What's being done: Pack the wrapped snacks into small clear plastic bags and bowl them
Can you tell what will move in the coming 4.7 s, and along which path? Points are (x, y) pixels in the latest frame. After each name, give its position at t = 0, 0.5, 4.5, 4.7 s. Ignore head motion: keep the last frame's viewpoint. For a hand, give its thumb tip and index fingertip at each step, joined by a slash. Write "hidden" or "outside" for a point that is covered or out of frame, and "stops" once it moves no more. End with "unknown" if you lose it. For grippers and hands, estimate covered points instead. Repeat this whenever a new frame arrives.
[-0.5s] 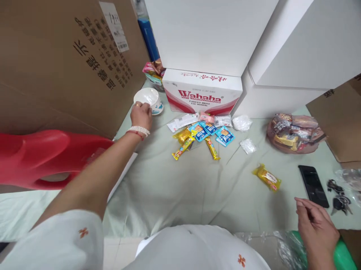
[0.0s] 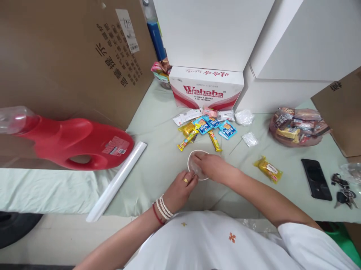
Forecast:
white paper bowl: (199, 164) (199, 169) (317, 101) (317, 101)
wad of folded plastic bags: (196, 164) (212, 171) (245, 128) (245, 128)
bright pink wafer packet: hidden hidden (150, 101) (157, 107)
left hand: (188, 181)/(200, 176) (188, 177)/(196, 170) (157, 101)/(155, 103) unknown
right hand: (201, 167)/(193, 162) (216, 167)/(212, 159) (285, 188)/(281, 184) (285, 173)/(278, 170)

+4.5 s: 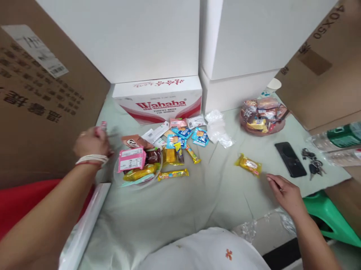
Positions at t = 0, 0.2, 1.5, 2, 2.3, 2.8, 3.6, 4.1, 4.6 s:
bright pink wafer packet: (102, 130) (113, 135) (185, 162) stops
small clear plastic bag: hidden hidden (192, 187) (191, 196) (193, 191) (193, 189) (205, 189) (207, 185) (203, 187)
right hand: (268, 180)/(264, 177) (263, 167)/(258, 164) (198, 197)/(200, 192) (216, 177)/(219, 179) (195, 189)/(199, 187) (219, 180)/(219, 180) (217, 185)/(217, 187) (213, 198)/(214, 184) (223, 198)/(219, 197)

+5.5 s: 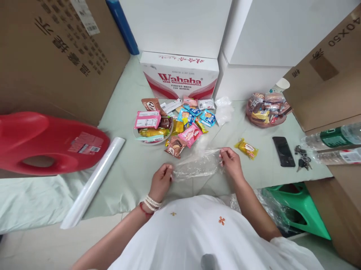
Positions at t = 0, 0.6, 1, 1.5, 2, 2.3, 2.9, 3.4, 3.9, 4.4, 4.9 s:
bright pink wafer packet: (190, 135) (190, 135) (190, 135) (190, 135) (190, 135) (190, 135) (186, 136) (205, 139) stops
small clear plastic bag: (197, 163) (208, 169) (206, 168) (211, 165) (211, 167) (212, 164) (214, 173) (214, 170) (214, 168) (216, 172) (215, 171)
pale pink snack packet: (190, 102) (190, 102) (190, 102) (190, 102) (186, 100) (198, 95) (206, 162) stops
yellow wrapped cake: (178, 127) (178, 127) (178, 127) (178, 127) (178, 127) (178, 127) (178, 127) (178, 127) (178, 127) (200, 125) (216, 134)
left hand: (173, 165)/(173, 172) (191, 154)/(187, 158) (176, 159)/(175, 158) (197, 168)/(196, 154) (197, 170)/(194, 154) (198, 171)/(194, 154) (198, 173)/(194, 154) (198, 174)/(195, 155) (198, 174)/(195, 154) (197, 174)/(195, 154) (191, 174)/(195, 158)
right hand: (219, 149)/(218, 153) (229, 159)/(227, 160) (237, 161)/(236, 160) (221, 150)/(219, 146) (189, 102)/(190, 100) (199, 100)/(200, 101) (191, 142)/(184, 132) (192, 120)/(191, 120) (180, 121)/(178, 116) (203, 132)/(194, 121) (219, 144)/(214, 148)

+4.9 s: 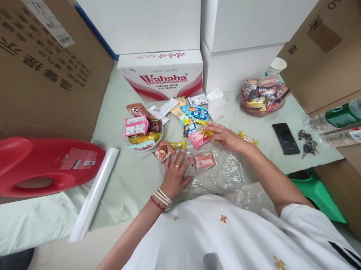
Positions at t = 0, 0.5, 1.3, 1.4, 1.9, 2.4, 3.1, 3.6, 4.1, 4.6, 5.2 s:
small clear plastic bag: (214, 170) (212, 169) (204, 160) (204, 159) (202, 161) (190, 159) (204, 160) (204, 160) (202, 161) (197, 164) (203, 162)
yellow wrapped cake: (210, 130) (219, 128) stops
small yellow and blue snack packet: (186, 128) (186, 128) (186, 128) (186, 128) (187, 124) (197, 167) (199, 168) (199, 168) (199, 168) (197, 171) (202, 168)
left hand: (190, 175)/(192, 158) (183, 188)/(189, 184) (183, 158)/(180, 145) (185, 157)/(182, 142) (186, 158)/(190, 157) (186, 174)/(193, 175) (187, 155)/(185, 147) (188, 155)/(190, 152) (185, 157)/(187, 157) (179, 167)/(185, 163) (196, 165)/(195, 163)
right hand: (214, 141)/(209, 146) (228, 193)/(221, 190) (195, 148)/(194, 148) (195, 147)/(195, 148) (187, 129)/(190, 129) (204, 167)/(205, 166) (216, 149)/(217, 150) (217, 144)/(215, 145) (207, 150)/(205, 151) (212, 168)/(203, 169) (211, 168)/(202, 169)

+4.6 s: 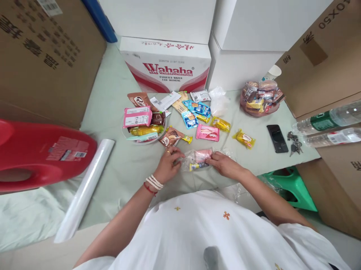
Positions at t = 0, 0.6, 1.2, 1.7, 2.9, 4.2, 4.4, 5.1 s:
small clear plastic bag: (199, 158) (205, 157) (210, 157) (201, 156) (263, 94) hidden hidden hidden
pale pink snack packet: (202, 156) (205, 154) (206, 154) (202, 153) (265, 89) hidden hidden hidden
small yellow and blue snack packet: (197, 166) (202, 163) (208, 162) (194, 161) (258, 98) hidden hidden hidden
pink bowl of bagged snacks: (261, 98) (261, 98) (261, 98) (261, 98) (261, 98) (278, 81) stops
left hand: (180, 161)/(186, 158) (198, 159)/(198, 157) (202, 166)/(207, 158) (183, 171)/(188, 156) (199, 162)/(194, 155) (154, 174)/(152, 174) (140, 162)/(137, 162) (151, 138)/(154, 134)
right hand: (213, 163)/(204, 164) (212, 163)/(203, 163) (225, 155)/(226, 156) (194, 168)/(193, 156) (269, 86)/(271, 86) (282, 92)/(283, 93) (276, 96)/(277, 92) (245, 136)/(243, 134)

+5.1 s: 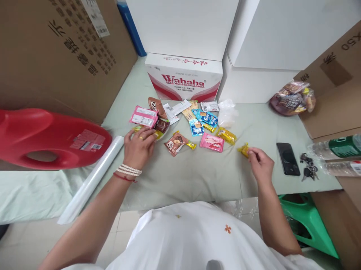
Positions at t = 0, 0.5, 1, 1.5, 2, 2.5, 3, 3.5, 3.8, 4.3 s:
small clear plastic bag: hidden (217, 142) (200, 163) (200, 163) (207, 163) (206, 166) (190, 167) (199, 174) (204, 176) (212, 177)
left hand: (157, 140)/(160, 137) (174, 162)/(179, 162) (202, 163)/(203, 165) (194, 164)/(190, 166) (199, 162)/(195, 162) (195, 177)/(196, 181) (169, 155)/(160, 150) (194, 162)/(190, 171) (203, 170)/(201, 179) (200, 174)/(194, 178)
right hand: (250, 151)/(248, 148) (220, 137)/(219, 138) (204, 162)/(205, 162) (210, 164)/(212, 166) (221, 163)/(223, 166) (211, 161)/(212, 163) (205, 169)/(211, 178) (204, 177)/(206, 182) (208, 179)/(209, 184) (220, 169)/(210, 174)

